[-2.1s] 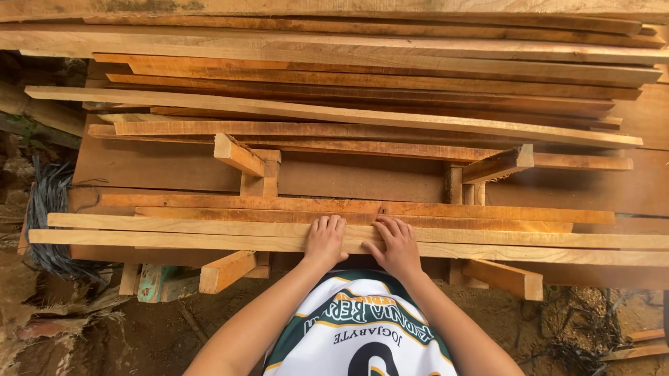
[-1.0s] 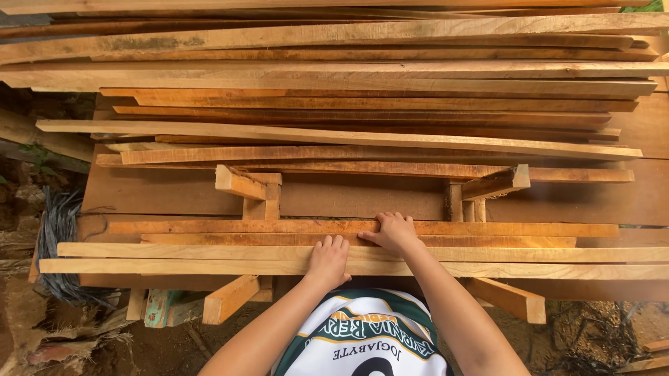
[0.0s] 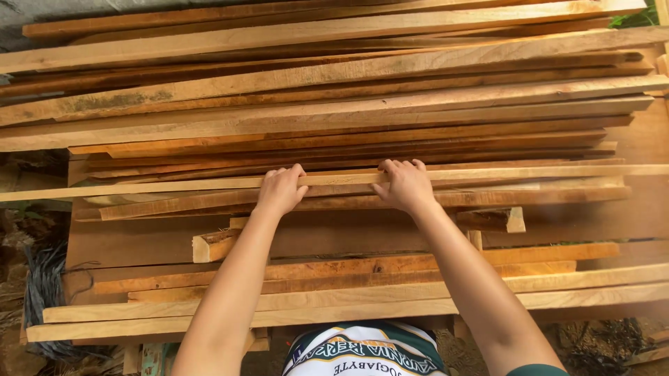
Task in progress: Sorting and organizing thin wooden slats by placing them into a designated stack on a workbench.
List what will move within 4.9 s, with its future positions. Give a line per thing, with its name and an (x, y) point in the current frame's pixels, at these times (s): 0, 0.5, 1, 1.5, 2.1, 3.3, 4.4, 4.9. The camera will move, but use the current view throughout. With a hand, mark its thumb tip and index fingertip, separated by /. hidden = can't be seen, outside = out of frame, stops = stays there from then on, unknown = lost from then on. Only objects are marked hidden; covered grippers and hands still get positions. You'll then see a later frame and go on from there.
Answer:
long pale wooden slat: (340, 179) (341, 223) (323, 272) (340, 282) (344, 277) (344, 280) (345, 278) (345, 273)
left hand: (303, 189)/(299, 180) (320, 228)/(309, 215) (330, 280)/(328, 259) (331, 290)/(329, 274) (337, 293)/(329, 268) (335, 293)/(329, 270) (341, 317)/(323, 268) (336, 313)/(318, 271)
right hand: (376, 185)/(384, 170) (378, 229)/(395, 211) (380, 279)/(382, 260) (382, 287)/(386, 273) (380, 284)/(386, 270) (374, 291)/(376, 274) (369, 285)/(373, 272) (371, 283)/(379, 270)

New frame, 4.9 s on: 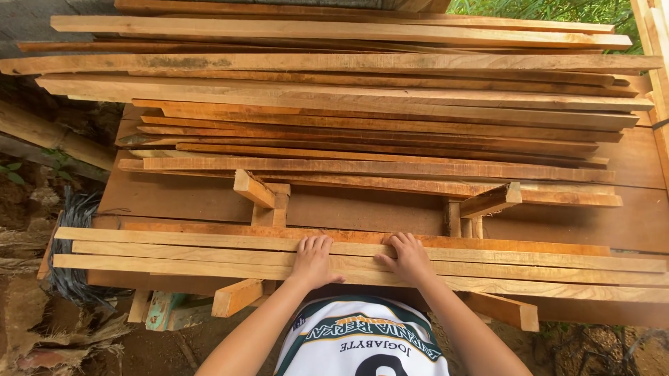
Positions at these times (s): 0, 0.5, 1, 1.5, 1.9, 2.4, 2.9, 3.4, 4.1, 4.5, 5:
long pale wooden slat: (355, 249) (353, 257) (357, 275) (356, 278) (356, 277) (355, 275) (353, 283) stops
pinkish-tan wooden slat: (345, 92) (345, 92) (345, 92) (345, 92) (345, 92) (345, 92) (345, 92) (345, 92) (353, 93) (359, 109) (371, 160)
long pale wooden slat: (350, 104) (350, 104) (350, 104) (350, 104) (350, 104) (350, 104) (350, 104) (350, 104) (350, 104) (346, 129) (335, 159)
left hand: (344, 281)/(330, 242) (337, 270)/(336, 252) (334, 291)/(335, 272) (342, 291)/(336, 276) (336, 291)/(338, 274) (343, 289)/(345, 272) (342, 290)/(343, 274) (357, 273)/(343, 266) (306, 110)/(304, 90) (312, 119)/(315, 101) (327, 179)/(329, 153)
right hand: (379, 257)/(388, 246) (379, 272)/(385, 259) (385, 292)/(382, 274) (381, 293)/(387, 277) (385, 295)/(382, 277) (364, 265)/(371, 259) (360, 239)/(374, 239) (363, 216)/(372, 218) (393, 114)/(405, 94) (412, 124)/(412, 102) (430, 174)/(439, 148)

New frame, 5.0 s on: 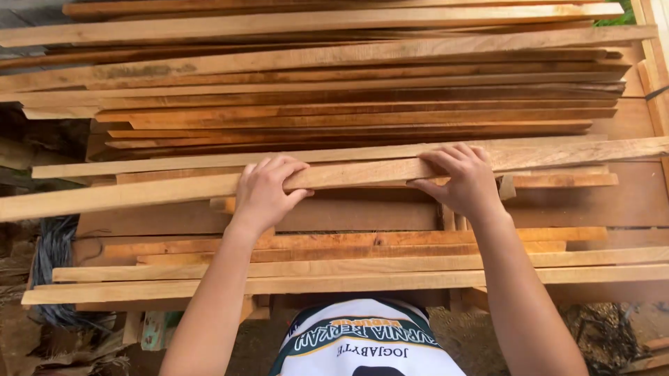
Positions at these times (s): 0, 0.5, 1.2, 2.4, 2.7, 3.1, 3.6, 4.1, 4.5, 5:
pinkish-tan wooden slat: (350, 173) (350, 248) (354, 261) (353, 256) (355, 259) (353, 258) (355, 257) (357, 260) (356, 258) (357, 254)
left hand: (306, 197)/(305, 169) (318, 266)/(318, 247) (325, 280)/(318, 257) (322, 274)/(313, 251) (321, 276)/(312, 254) (322, 276)/(314, 254) (320, 279)/(313, 253) (320, 278)/(315, 257) (321, 277)/(315, 254) (320, 268)/(318, 250)
right hand: (413, 184)/(421, 157) (401, 260)/(403, 238) (396, 271)/(403, 256) (380, 266)/(384, 252) (380, 267)/(383, 255) (375, 270)/(380, 254) (372, 270)/(378, 253) (369, 269)/(372, 255) stops

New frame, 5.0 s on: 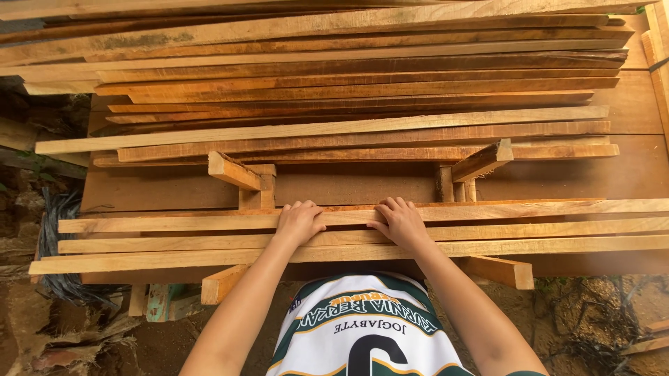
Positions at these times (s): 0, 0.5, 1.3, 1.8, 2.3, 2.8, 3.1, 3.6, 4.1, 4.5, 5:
pinkish-tan wooden slat: (361, 216) (361, 213) (359, 211) (360, 188) stops
long pale wooden slat: (324, 128) (324, 128) (324, 128) (324, 128) (324, 135) (342, 124) (346, 143) (349, 222) (341, 224) (340, 222) (346, 223)
left hand: (323, 229)/(321, 212) (318, 225)/(318, 209) (321, 221)/(321, 207) (325, 185)/(321, 171) (306, 139)/(303, 122) (305, 124)/(305, 113) (311, 147)/(312, 133) (326, 234)/(327, 221) (331, 238)/(327, 221) (330, 238)/(326, 219) (329, 239)/(320, 220)
right hand: (371, 225)/(377, 210) (373, 221)/(377, 205) (374, 219)/(375, 203) (373, 179)/(377, 165) (377, 137)/(390, 110) (381, 122)/(385, 106) (374, 140)/(394, 131) (370, 232)/(377, 218) (371, 231)/(376, 219) (370, 230)/(375, 216) (374, 231)/(381, 221)

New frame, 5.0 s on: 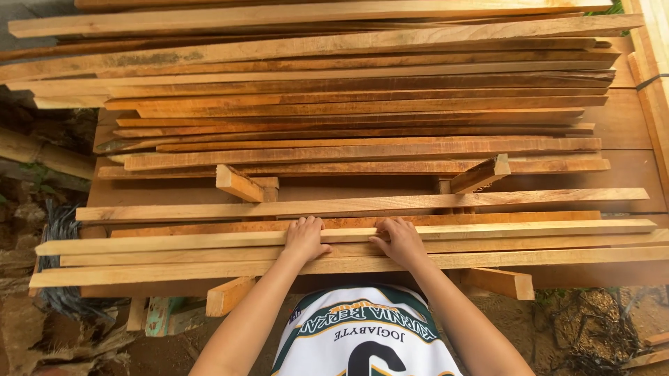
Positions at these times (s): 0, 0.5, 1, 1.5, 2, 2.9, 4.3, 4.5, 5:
pinkish-tan wooden slat: (361, 204) (361, 204) (361, 204) (361, 204) (361, 204) (361, 204) (359, 216) stops
left hand: (328, 250)/(320, 231) (330, 248)/(321, 221) (328, 249)/(319, 229) (327, 251)/(319, 222) (327, 251)/(319, 223) (327, 251)/(318, 221) (320, 225)/(316, 211) (321, 225)/(316, 212) (321, 236)/(311, 213)
right hand: (373, 241)/(379, 231) (374, 238)/(374, 221) (370, 237)/(373, 227) (362, 242)/(369, 231) (364, 245)/(362, 229) (360, 240)/(361, 231) (376, 221)/(378, 207) (377, 223)/(379, 208) (370, 224)/(372, 212)

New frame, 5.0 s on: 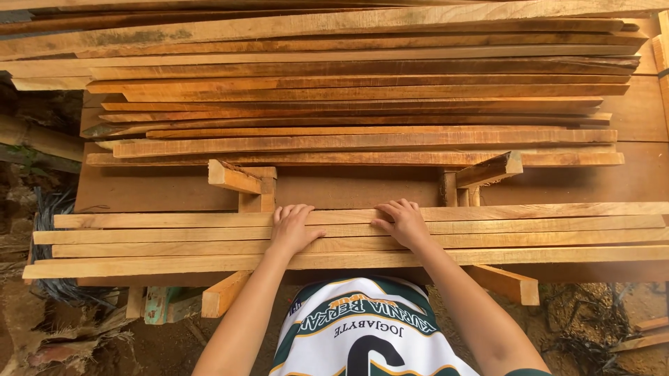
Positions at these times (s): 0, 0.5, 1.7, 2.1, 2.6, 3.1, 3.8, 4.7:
left hand: (322, 233)/(312, 208) (323, 233)/(314, 210) (321, 232)/(318, 209) (323, 233)/(318, 205) (320, 234)/(316, 213) (320, 238)/(316, 213) (320, 234)/(316, 213) (340, 232)/(318, 211)
right hand: (373, 222)/(376, 209) (380, 221)/(381, 211) (369, 220)/(371, 208) (366, 220)/(370, 206) (368, 220)/(371, 211) (370, 220)/(372, 207) (362, 218)/(370, 211) (351, 202)/(377, 214)

